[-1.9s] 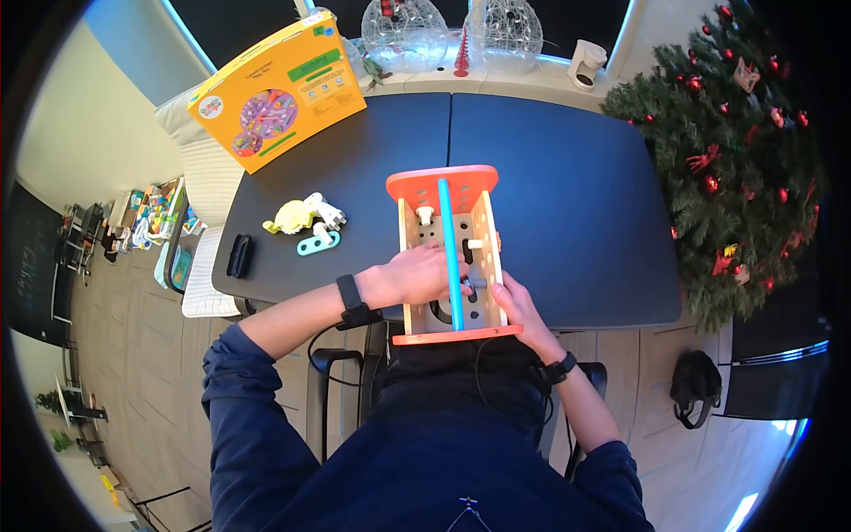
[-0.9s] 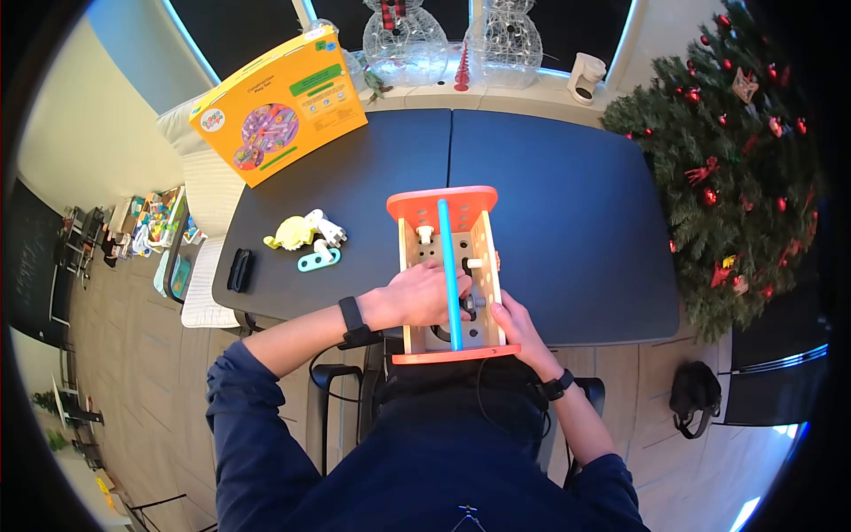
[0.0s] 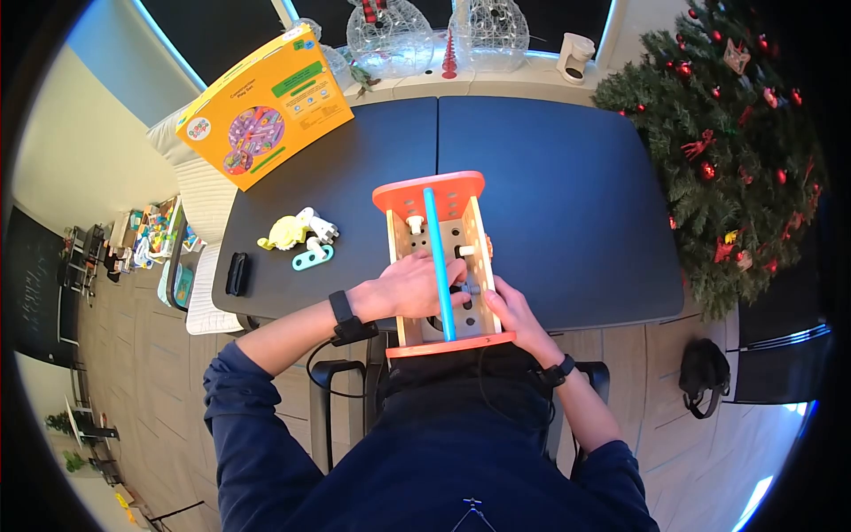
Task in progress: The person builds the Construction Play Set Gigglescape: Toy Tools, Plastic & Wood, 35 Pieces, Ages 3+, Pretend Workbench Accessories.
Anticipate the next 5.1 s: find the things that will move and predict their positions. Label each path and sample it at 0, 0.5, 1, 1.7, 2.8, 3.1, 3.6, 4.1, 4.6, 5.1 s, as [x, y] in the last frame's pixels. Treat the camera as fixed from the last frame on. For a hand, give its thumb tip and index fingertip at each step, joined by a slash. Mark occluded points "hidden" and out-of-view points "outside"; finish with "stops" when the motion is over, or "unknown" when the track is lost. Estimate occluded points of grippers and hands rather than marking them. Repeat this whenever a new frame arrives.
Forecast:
left hand: [461, 290]/[450, 285] [462, 298]/[452, 280] [460, 297]/[446, 284] [465, 292]/[450, 288] [471, 294]/[458, 280] [475, 288]/[459, 283] [476, 297]/[459, 283] [476, 295]/[461, 282] [476, 289]/[465, 288] [480, 297]/[456, 294]

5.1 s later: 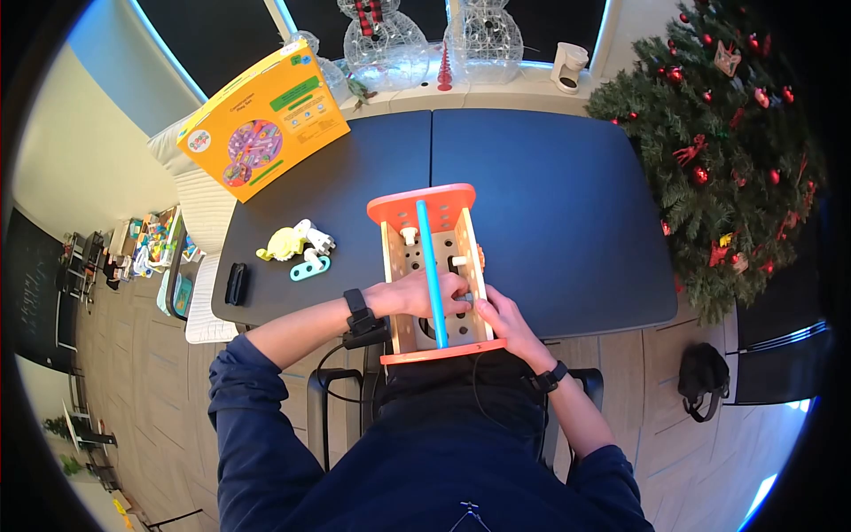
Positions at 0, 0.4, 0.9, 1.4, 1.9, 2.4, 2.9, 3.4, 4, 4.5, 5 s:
wooden toy toolbox with red ends: [429, 275] [431, 276] [431, 276] [431, 274] [444, 259] [432, 228] [425, 243] stops
gray toy bolt: [467, 298] [468, 298] [468, 299] [464, 298] [480, 285] hidden hidden hidden [454, 287] stops
white toy bolt: [312, 257] [312, 257] [312, 257] [312, 257] [312, 257] [312, 257] [312, 257] hidden hidden [435, 240] [496, 239]
left hand: [472, 306]/[449, 303] [467, 307]/[449, 301] [464, 306]/[456, 294] [437, 283]/[443, 271] [462, 273]/[462, 253] [431, 282]/[427, 244] [439, 303]/[447, 280] [319, 271]/[309, 263] [305, 248]/[295, 242] [440, 254]/[428, 230] [499, 249]/[492, 225]
right hand: [478, 301]/[470, 284] [478, 301]/[471, 284] [477, 301]/[471, 284] [476, 299]/[472, 285] [498, 280]/[486, 262] [473, 276]/[467, 222] [465, 285]/[434, 262] [457, 298]/[433, 272] [482, 305]/[476, 275] [530, 281]/[520, 269] [515, 246]/[492, 232]

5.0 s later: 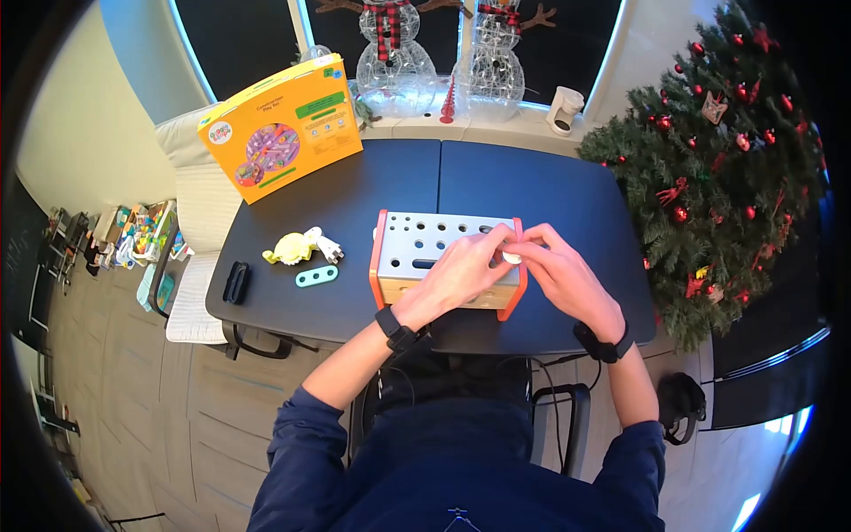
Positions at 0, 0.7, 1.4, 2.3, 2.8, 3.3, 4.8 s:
left hand: [511, 264]/[506, 243] [508, 270]/[510, 228] [500, 270]/[516, 224] [506, 273]/[510, 215] [510, 272]/[508, 218] [504, 275]/[513, 220] [510, 278]/[513, 212]
right hand: [528, 261]/[510, 248] [511, 257]/[503, 246] [503, 257]/[509, 247] [504, 254]/[515, 241] [501, 259]/[510, 243] [510, 270]/[506, 255] [511, 259]/[522, 251]

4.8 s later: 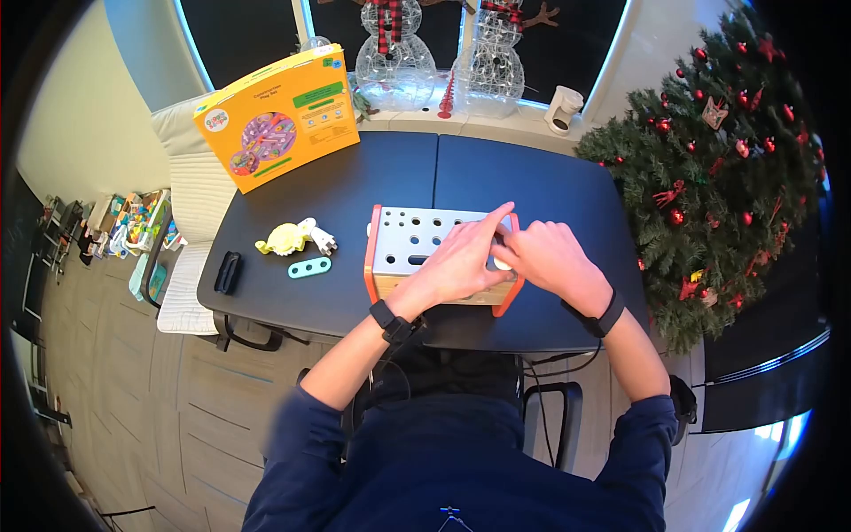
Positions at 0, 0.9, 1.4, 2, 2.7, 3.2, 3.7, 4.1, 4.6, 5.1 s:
left hand: [506, 274]/[510, 206] [501, 274]/[498, 193] [507, 275]/[497, 190] [500, 273]/[500, 192] [489, 269]/[501, 192] [481, 269]/[501, 197] [482, 269]/[504, 198] [490, 271]/[505, 203] [494, 284]/[513, 206] [465, 282]/[472, 223]
right hand: [508, 254]/[519, 246] [513, 266]/[508, 259] [504, 254]/[518, 252] [506, 258]/[518, 250] [507, 255]/[517, 250] [499, 259]/[503, 258] [502, 272]/[501, 266] [495, 256]/[505, 245] [503, 263]/[511, 258] [502, 267]/[523, 264]

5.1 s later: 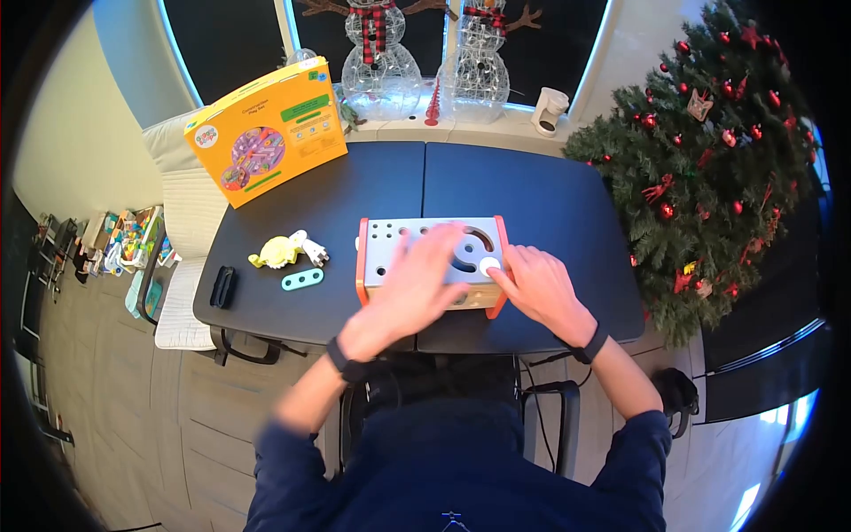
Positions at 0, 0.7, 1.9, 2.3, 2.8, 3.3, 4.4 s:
teal three-hole strip: [302, 279] [310, 285] [374, 270] stops
yellow and white toy figure: [287, 250] [287, 250] [287, 250] [287, 250] [298, 226] [324, 175] [373, 221]
left hand: [456, 286]/[458, 228] [311, 295]/[307, 279] [313, 252]/[306, 229] [274, 273]/[260, 246] [283, 241]/[273, 236] [308, 200]/[309, 176] [372, 260]/[380, 239]
right hand: [491, 271]/[512, 267] [473, 291]/[484, 294] [401, 286]/[411, 267] [404, 281]/[410, 258] [416, 260]/[416, 250] [420, 221]/[415, 215] [359, 178]/[362, 206]

